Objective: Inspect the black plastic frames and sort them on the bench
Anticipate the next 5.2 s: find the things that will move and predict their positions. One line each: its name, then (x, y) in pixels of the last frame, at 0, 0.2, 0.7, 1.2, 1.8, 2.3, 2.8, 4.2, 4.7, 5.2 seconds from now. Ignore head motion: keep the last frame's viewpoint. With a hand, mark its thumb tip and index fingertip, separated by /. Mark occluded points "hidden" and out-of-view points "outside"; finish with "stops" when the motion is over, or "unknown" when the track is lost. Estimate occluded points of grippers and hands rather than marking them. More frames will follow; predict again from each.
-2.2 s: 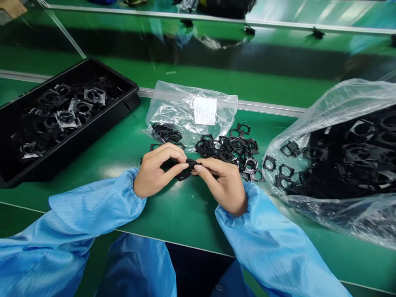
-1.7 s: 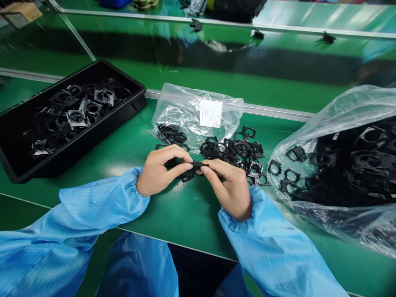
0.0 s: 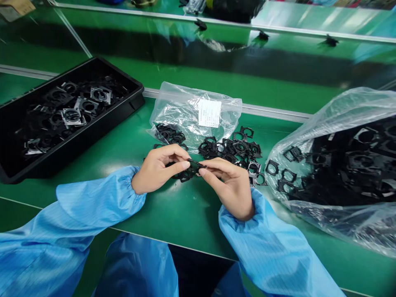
left hand: (194, 161)/(189, 161) (194, 162)/(191, 161) (193, 158)/(193, 158) (194, 163)/(194, 159) (192, 165)/(189, 163) (190, 166)/(192, 167) (198, 169)/(189, 169) (199, 171)/(192, 168) (199, 172)/(195, 173) (197, 171)/(195, 171)
right hand: (197, 167)/(196, 165) (202, 163)/(196, 163) (207, 160)/(199, 158) (200, 164)/(200, 161) (198, 165)/(197, 158) (195, 168)/(192, 168) (196, 165)/(201, 177) (196, 164)/(204, 177) (196, 164)/(202, 178) (196, 164)/(204, 181)

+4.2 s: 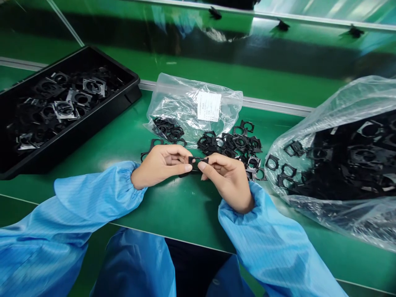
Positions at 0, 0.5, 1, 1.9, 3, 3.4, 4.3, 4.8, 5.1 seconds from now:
left hand: (198, 167)/(191, 163) (197, 167)/(194, 169) (196, 166)/(194, 167) (196, 165)/(192, 168) (196, 161)/(193, 162) (196, 162)/(193, 163) (196, 160)/(191, 155) (196, 156)/(189, 155) (196, 158)/(188, 164)
right hand: (194, 159)/(203, 172) (194, 159)/(201, 173) (194, 160)/(203, 176) (193, 160)/(202, 176) (194, 165)/(196, 160) (196, 164)/(198, 161) (196, 157)/(202, 160) (190, 162)/(200, 167) (195, 160)/(202, 167)

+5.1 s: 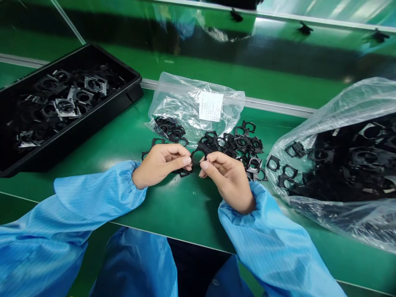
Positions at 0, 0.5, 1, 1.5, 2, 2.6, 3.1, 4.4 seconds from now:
black plastic frame: (198, 157) (193, 161) (196, 156) (195, 160) (195, 162) (197, 160) (196, 164) (196, 169)
left hand: (198, 157)/(189, 163) (197, 157)/(194, 154) (198, 155)/(191, 155) (199, 158)/(190, 162) (198, 161)/(190, 169) (200, 161)/(187, 165) (197, 164)/(191, 167) (197, 171)/(191, 169)
right hand: (197, 159)/(204, 166) (192, 161)/(197, 172) (196, 158)/(198, 164) (198, 160)/(193, 164) (198, 159)/(193, 167) (198, 158)/(199, 167) (196, 160)/(199, 171) (197, 166)/(197, 166)

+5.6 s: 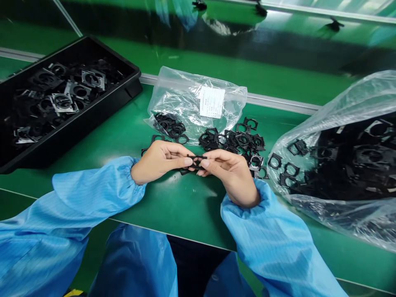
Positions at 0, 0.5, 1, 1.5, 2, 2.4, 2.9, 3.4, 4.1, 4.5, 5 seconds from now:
black plastic frame: (197, 163) (196, 160) (195, 160) (196, 156) (195, 158) (188, 152) hidden hidden hidden hidden hidden
black plastic frame: hidden hidden hidden hidden hidden hidden (227, 143) (223, 141) (212, 148) (205, 157) (197, 159)
thin black plastic ring: hidden hidden hidden hidden hidden hidden hidden (187, 162) (187, 154) (195, 149) (192, 154)
left hand: (199, 160)/(195, 158) (197, 157)/(190, 154) (192, 156)/(189, 156) (195, 153)/(192, 153) (196, 158)/(194, 155) (189, 147)/(187, 143) (61, 57)/(46, 48) (190, 161)/(191, 158) (193, 154)/(191, 154) (196, 153)/(191, 152) (193, 154)/(193, 155)
right hand: (198, 161)/(201, 158) (200, 157)/(202, 159) (195, 157)/(202, 161) (200, 152)/(204, 156) (194, 159)/(199, 158) (204, 156)/(204, 155) (224, 142)/(219, 143) (223, 138)/(224, 144) (204, 151)/(215, 155) (200, 152)/(203, 168) (198, 157)/(200, 165)

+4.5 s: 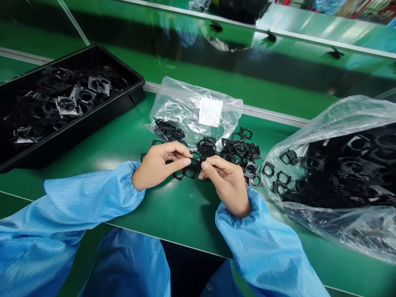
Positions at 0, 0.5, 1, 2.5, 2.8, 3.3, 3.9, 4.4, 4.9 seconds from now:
black plastic frame: (203, 163) (195, 165) (194, 165) (193, 168) (193, 165) (193, 165) (196, 160) (192, 164) (194, 164)
left hand: (194, 160)/(190, 159) (192, 160)/(192, 161) (190, 158)/(189, 159) (192, 163)/(190, 164) (190, 162)/(186, 160) (190, 160)/(188, 158) (190, 151)/(190, 155) (192, 159)/(187, 157) (191, 162)/(191, 159)
right hand: (199, 159)/(200, 174) (197, 163)/(198, 171) (195, 166)/(196, 172) (192, 167)/(192, 171) (196, 165)/(194, 169) (198, 166)/(193, 169) (202, 163)/(197, 166) (192, 173)/(189, 164) (199, 164)/(196, 165)

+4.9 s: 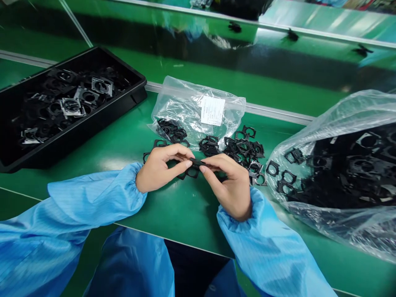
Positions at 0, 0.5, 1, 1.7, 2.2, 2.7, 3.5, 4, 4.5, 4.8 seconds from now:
left hand: (193, 161)/(193, 158) (197, 161)/(193, 159) (196, 161)/(189, 162) (198, 162)/(189, 167) (198, 165)/(193, 171) (199, 163)/(190, 168) (198, 163)/(190, 168) (200, 164)/(192, 165) (199, 167)/(191, 168) (200, 170)/(193, 165)
right hand: (201, 164)/(198, 164) (201, 164)/(199, 165) (199, 165)/(196, 163) (198, 165)/(196, 171) (198, 165)/(200, 174) (196, 165)/(198, 175) (196, 165)/(202, 179) (197, 164)/(200, 179) (199, 163)/(197, 166) (200, 163)/(200, 164)

